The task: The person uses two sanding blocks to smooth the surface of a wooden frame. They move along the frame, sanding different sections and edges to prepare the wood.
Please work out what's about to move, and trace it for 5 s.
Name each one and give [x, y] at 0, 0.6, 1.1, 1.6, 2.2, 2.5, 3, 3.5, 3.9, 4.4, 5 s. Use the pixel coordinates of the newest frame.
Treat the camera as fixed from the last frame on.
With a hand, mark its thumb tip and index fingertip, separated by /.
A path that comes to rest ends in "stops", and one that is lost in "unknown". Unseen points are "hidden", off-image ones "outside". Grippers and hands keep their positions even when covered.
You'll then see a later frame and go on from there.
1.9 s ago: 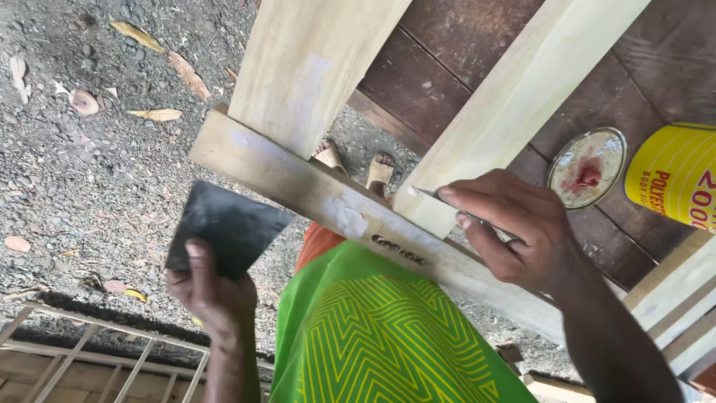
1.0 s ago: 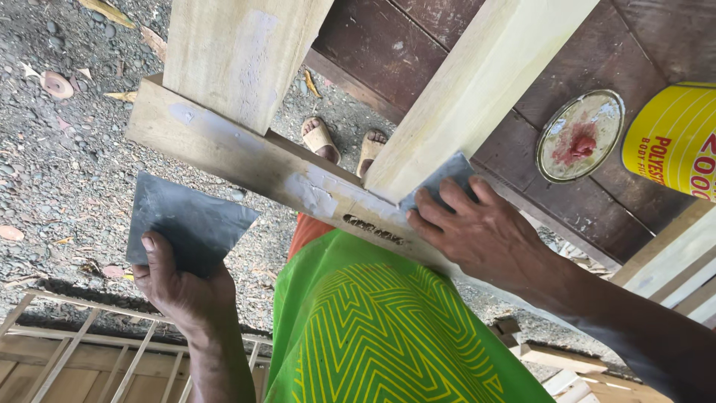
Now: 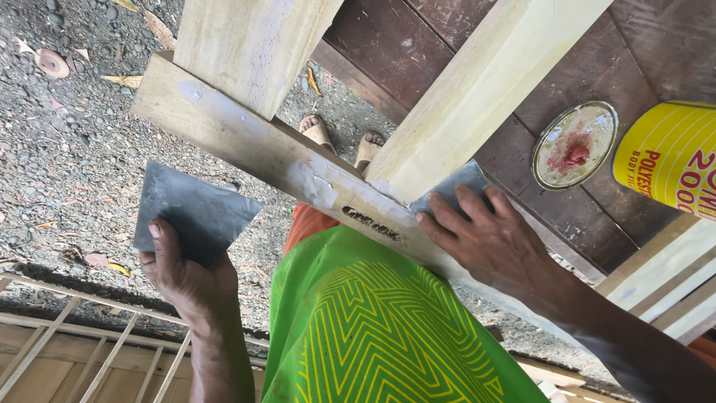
dark metal scraper plate, flared shape: [192, 214] [198, 217] [244, 229] [246, 203] [191, 180] [205, 182] [174, 193] [161, 201] [161, 203] [160, 211] [153, 210]
dark metal scraper plate, squarish: [452, 191] [427, 174] [441, 194] [343, 195] [333, 187] [293, 186] [253, 106] [212, 56] [249, 70] [257, 80] [313, 96]
left hand: [153, 228]/[155, 207] [160, 232]/[166, 212] [215, 238]/[224, 218] [224, 205]/[232, 184] [166, 194]/[180, 182] [198, 200]/[207, 174] [153, 207]/[173, 196] [143, 214]/[160, 209] [141, 216]/[157, 208] [137, 221]/[150, 212] [124, 222]/[143, 207]
right hand: [457, 239]/[421, 212] [431, 221]/[401, 197] [467, 237]/[424, 217] [378, 206]/[357, 191] [340, 182]/[338, 165] [301, 182]/[306, 170] [268, 117]/[242, 92] [254, 69]/[187, 63] [294, 98]/[228, 84] [287, 105]/[233, 96] [344, 128]/[292, 117]

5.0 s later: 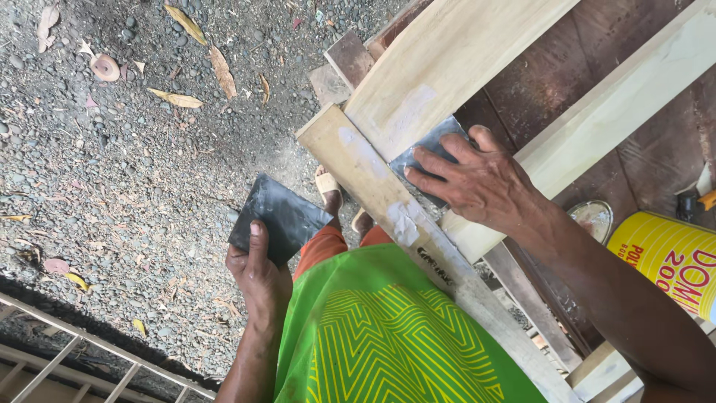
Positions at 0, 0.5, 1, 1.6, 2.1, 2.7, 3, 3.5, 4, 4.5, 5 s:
dark metal scraper plate, flared shape: [277, 219] [306, 225] [384, 218] [469, 315] [414, 216] outside outside hidden outside outside outside
dark metal scraper plate, squarish: [432, 158] [438, 200] [490, 267] [537, 318] [519, 299] [176, 32] outside outside outside outside outside
left hand: [257, 225]/[266, 216] [291, 220]/[290, 206] [376, 212]/[373, 188] [480, 298]/[482, 266] [400, 213]/[401, 182] outside outside unknown
right hand: [447, 185]/[412, 169] [441, 210]/[431, 194] [481, 277]/[489, 254] [565, 327]/[534, 291] [517, 335]/[544, 311] [220, 41]/[238, 3] outside outside outside outside outside

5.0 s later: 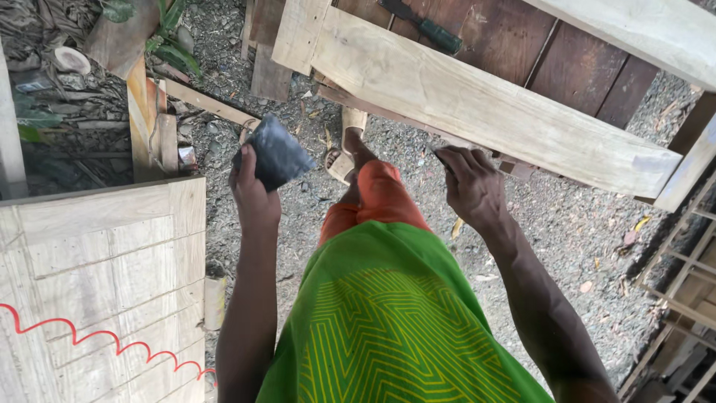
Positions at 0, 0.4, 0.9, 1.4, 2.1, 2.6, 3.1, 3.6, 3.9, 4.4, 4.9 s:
dark metal scraper plate, flared shape: [275, 153] [292, 58] [302, 56] [299, 66] [301, 55] [298, 55] [297, 57] [299, 59] [295, 63] [332, 88] [307, 55]
dark metal scraper plate, squarish: [445, 160] [409, 102] [399, 98] [396, 111] [425, 105] [424, 105] [355, 63] [439, 123] [440, 125] [364, 101] [349, 91]
left hand: [243, 150]/[254, 142] [259, 45]/[274, 44] [281, 38]/[290, 49] [279, 46]/[289, 52] [282, 31]/[292, 39] [280, 33]/[289, 40] [277, 30]/[286, 36] [280, 31]/[287, 40] [276, 36]/[287, 49] [314, 59]/[325, 66] [286, 46]/[301, 50]
right hand: [450, 162]/[440, 150] [403, 118]/[394, 99] [393, 114]/[382, 96] [393, 124]/[383, 104] [417, 121]/[408, 100] [425, 115]/[428, 100] [350, 76]/[358, 62] [426, 143]/[423, 115] [432, 144]/[417, 122] [360, 124]/[362, 102] [351, 85]/[356, 77]

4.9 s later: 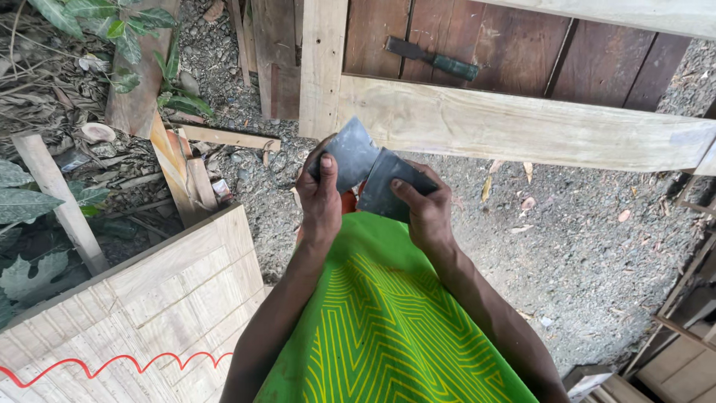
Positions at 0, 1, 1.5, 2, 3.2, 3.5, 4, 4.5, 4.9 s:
dark metal scraper plate, flared shape: [347, 157] [322, 186] [323, 184] hidden [311, 194] [313, 197] [308, 195] [306, 191] [310, 189]
dark metal scraper plate, squarish: [393, 186] [395, 89] [384, 71] [416, 100] [383, 116] [364, 116] [364, 113] [374, 118] [399, 136]
left hand: [328, 158]/[339, 150] [307, 179]/[315, 183] [310, 176]/[317, 179] [391, 157]/[379, 153] [297, 182]/[303, 195] [297, 184]/[302, 197] [290, 182]/[296, 196] [286, 182]/[294, 185] [297, 186]/[302, 179]
right hand: [395, 183]/[395, 167] [393, 95]/[395, 84] [381, 77]/[379, 70] [414, 102]/[409, 86] [387, 136]/[365, 118] [374, 130]/[356, 109] [382, 131]/[365, 111] [388, 129]/[366, 112] [403, 151]/[387, 139]

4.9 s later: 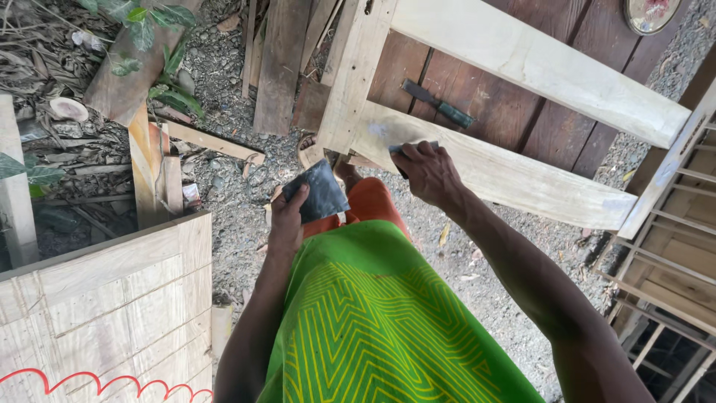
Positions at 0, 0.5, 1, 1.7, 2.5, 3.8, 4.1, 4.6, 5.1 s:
dark metal scraper plate, flared shape: [317, 191] [320, 186] [294, 202] [305, 196] [441, 174] [497, 210] [491, 189] [503, 174] [498, 195]
dark metal scraper plate, squarish: [407, 156] [410, 150] [424, 154] [444, 159] [495, 212] [576, 214] [594, 216] [618, 217] [597, 229]
left hand: [305, 187]/[310, 181] [309, 186]/[311, 178] [286, 209]/[278, 198] [295, 189]/[299, 182] [430, 178]/[437, 164] [514, 204]/[501, 193] [499, 192]/[500, 178] [515, 188]/[512, 168] [518, 197]/[512, 170]
right hand: [408, 170]/[395, 157] [412, 161]/[404, 143] [377, 92]/[380, 92] [451, 157]/[452, 140] [500, 211]/[495, 206] [581, 221]/[581, 205] [597, 226]/[597, 218] [619, 221]/[616, 218] [595, 237]/[596, 230]

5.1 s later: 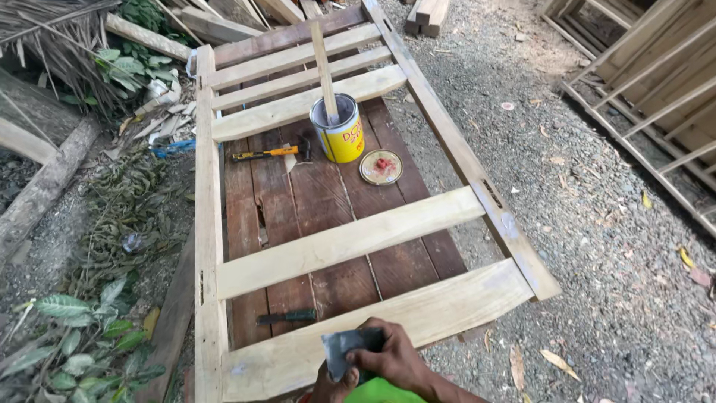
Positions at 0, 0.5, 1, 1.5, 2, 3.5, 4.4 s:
dark metal scraper plate, flared shape: [339, 360] [319, 317] [340, 319] [345, 346] [321, 330] [345, 295] [361, 284]
dark metal scraper plate, squarish: [354, 347] [376, 308] [374, 305] [368, 332] [383, 301] [406, 281] [372, 281]
left hand: [350, 352]/[346, 330] [326, 321]/[295, 299] [362, 332]/[363, 313] [368, 346]/[369, 326] [335, 349]/[333, 303] [377, 309]/[328, 267] [394, 306]/[338, 253]
right hand: [355, 355]/[360, 348] [374, 311]/[378, 306] [373, 311]/[377, 303] [369, 324]/[370, 317] [382, 298]/[385, 294] [431, 289]/[418, 268] [385, 303]/[379, 281]

